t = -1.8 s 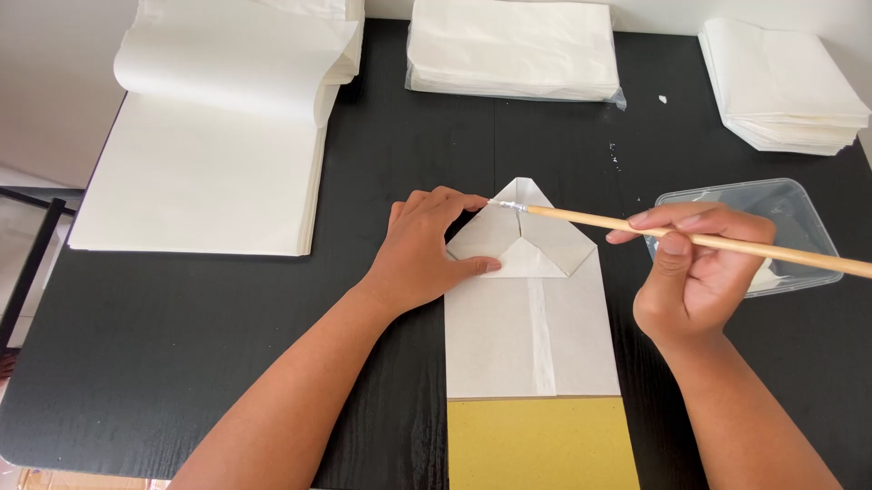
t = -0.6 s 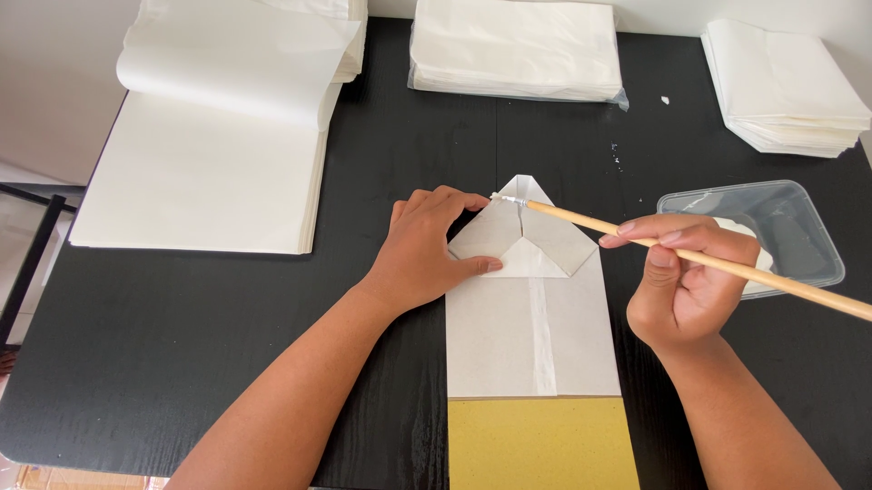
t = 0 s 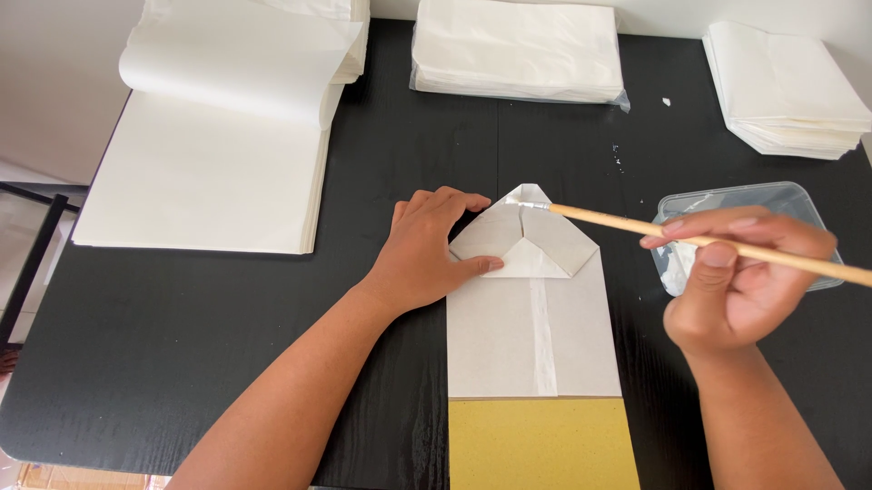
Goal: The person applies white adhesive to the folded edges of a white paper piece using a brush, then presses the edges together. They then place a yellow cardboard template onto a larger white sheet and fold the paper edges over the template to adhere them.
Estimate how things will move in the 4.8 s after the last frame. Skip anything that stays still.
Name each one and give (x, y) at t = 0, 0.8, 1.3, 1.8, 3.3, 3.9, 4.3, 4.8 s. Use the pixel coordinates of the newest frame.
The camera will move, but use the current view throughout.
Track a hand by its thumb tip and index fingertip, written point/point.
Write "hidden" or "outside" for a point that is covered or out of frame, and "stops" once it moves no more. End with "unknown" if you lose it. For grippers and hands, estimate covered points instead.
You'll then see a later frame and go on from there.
wooden glue brush: (706, 241) (700, 238) (709, 228) (713, 212) (707, 228) (708, 225) (692, 232) (715, 221)
left hand: (497, 264)/(488, 208) (502, 259)/(495, 203) (501, 256)/(494, 203) (515, 247)/(501, 186) (523, 243)/(511, 203) stops
right hand: (719, 240)/(742, 230) (709, 232)/(731, 232) (741, 225)/(767, 220) (745, 204)/(762, 202) (725, 220)/(749, 219) (721, 215)/(742, 217) (694, 222)/(714, 225) (739, 211)/(764, 213)

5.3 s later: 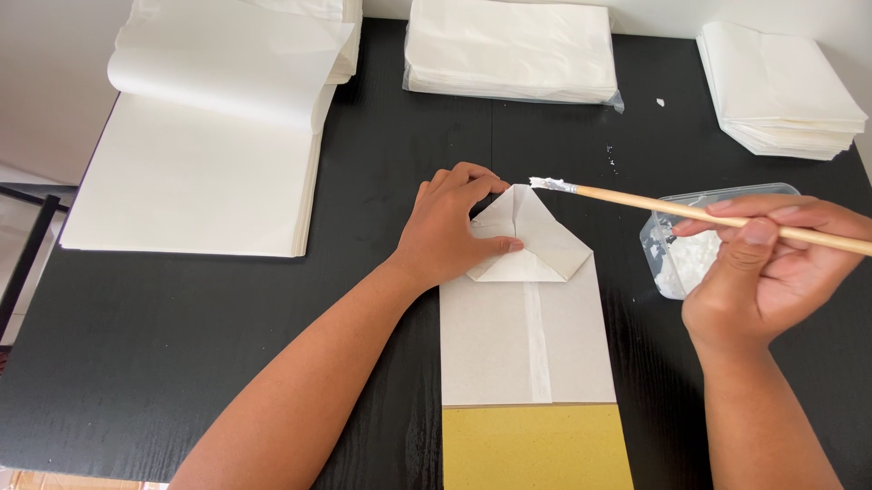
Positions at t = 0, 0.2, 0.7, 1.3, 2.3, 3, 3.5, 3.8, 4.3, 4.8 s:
wooden glue brush: (722, 219) (707, 221) (713, 216) (715, 203) (714, 205) (715, 211) (723, 211) stops
right hand: (757, 217)/(788, 214) (730, 216)/(757, 211) (747, 206)/(774, 208) (750, 190)/(779, 194) (757, 190)/(775, 197) (757, 199)/(784, 203) (771, 198)/(791, 204) (758, 192)/(788, 197) stops

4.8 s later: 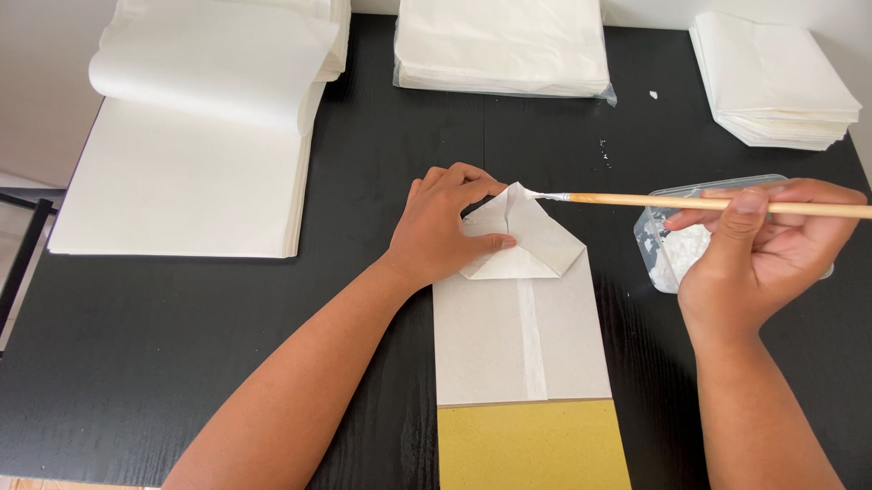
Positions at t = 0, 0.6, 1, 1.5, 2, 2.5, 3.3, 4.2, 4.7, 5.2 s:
wooden glue brush: hidden (730, 217) (713, 222) (715, 245) (723, 249) (720, 250) (697, 250) (797, 210) (814, 203) (802, 202)
left hand: (511, 242)/(507, 194) (511, 241)/(507, 193) (510, 241)/(506, 193) (509, 242)/(506, 193) (509, 242)/(506, 193) (510, 243)/(506, 194) (510, 243)/(506, 195) (505, 246)/(509, 193) (509, 290)/(522, 211) (507, 287)/(521, 214)
right hand: (753, 188)/(780, 191) (745, 192)/(770, 199) (740, 211)/(774, 210) (708, 239)/(740, 225) (730, 249)/(764, 235) (723, 252)/(760, 239) (714, 256)/(754, 247) unknown

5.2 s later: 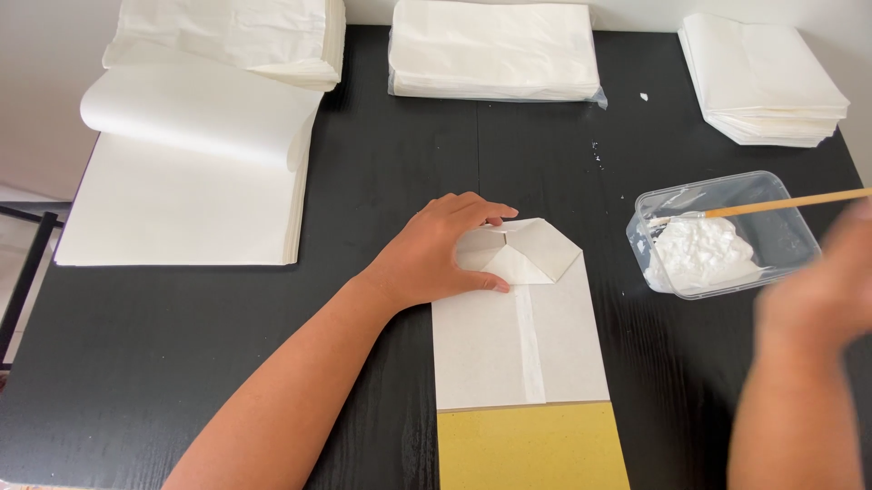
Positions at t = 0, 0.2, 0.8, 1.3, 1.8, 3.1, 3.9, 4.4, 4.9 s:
left hand: (502, 291)/(514, 219) (503, 288)/(513, 217) (502, 287)/(507, 218) (501, 281)/(511, 225) (488, 279)/(483, 187) (498, 299)/(510, 213) (508, 294)/(521, 219) (510, 295)/(516, 241) (506, 288)/(528, 223)

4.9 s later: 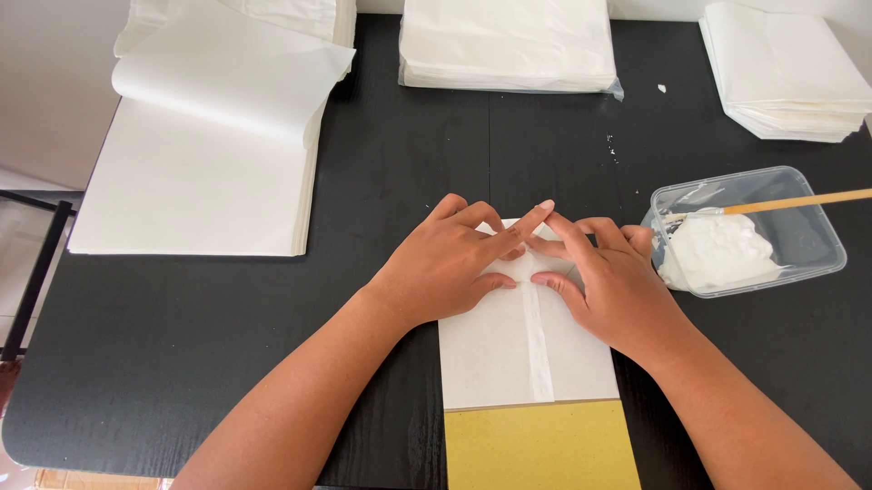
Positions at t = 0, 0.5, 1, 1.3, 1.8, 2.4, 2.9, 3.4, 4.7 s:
left hand: (516, 283)/(540, 217) (517, 283)/(541, 203) (519, 286)/(541, 197) (528, 295)/(556, 205) (493, 267)/(499, 160) (484, 197)/(482, 174) (456, 164)/(462, 162) (439, 153)/(450, 151) (445, 163)/(465, 180)
right hand: (538, 275)/(542, 220) (539, 278)/(552, 239) (533, 294)/(548, 229) (537, 289)/(550, 227) (534, 286)/(526, 258) (560, 255)/(575, 237) (528, 169)/(552, 142) (553, 145)/(546, 109) (555, 168)/(463, 157)

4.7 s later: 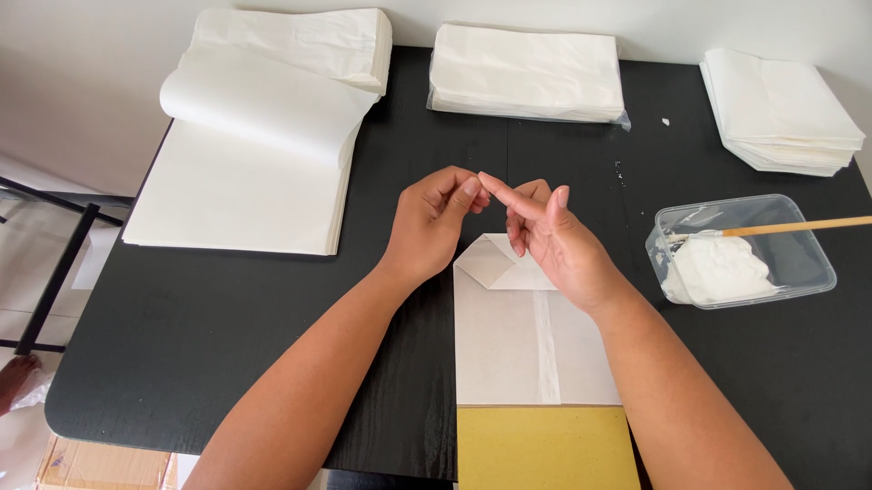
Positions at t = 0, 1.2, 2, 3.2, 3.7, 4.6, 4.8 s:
left hand: (472, 178)/(489, 193) (468, 172)/(482, 180) (451, 176)/(450, 174) (455, 174)/(454, 173) (469, 192)/(484, 152) (487, 204)/(474, 163) (489, 193)/(475, 170)
right hand: (571, 184)/(487, 173) (535, 195)/(502, 177) (561, 172)/(553, 181) (589, 163)/(580, 141) (511, 208)/(523, 147) (495, 210)/(494, 207) (514, 196)/(519, 200)

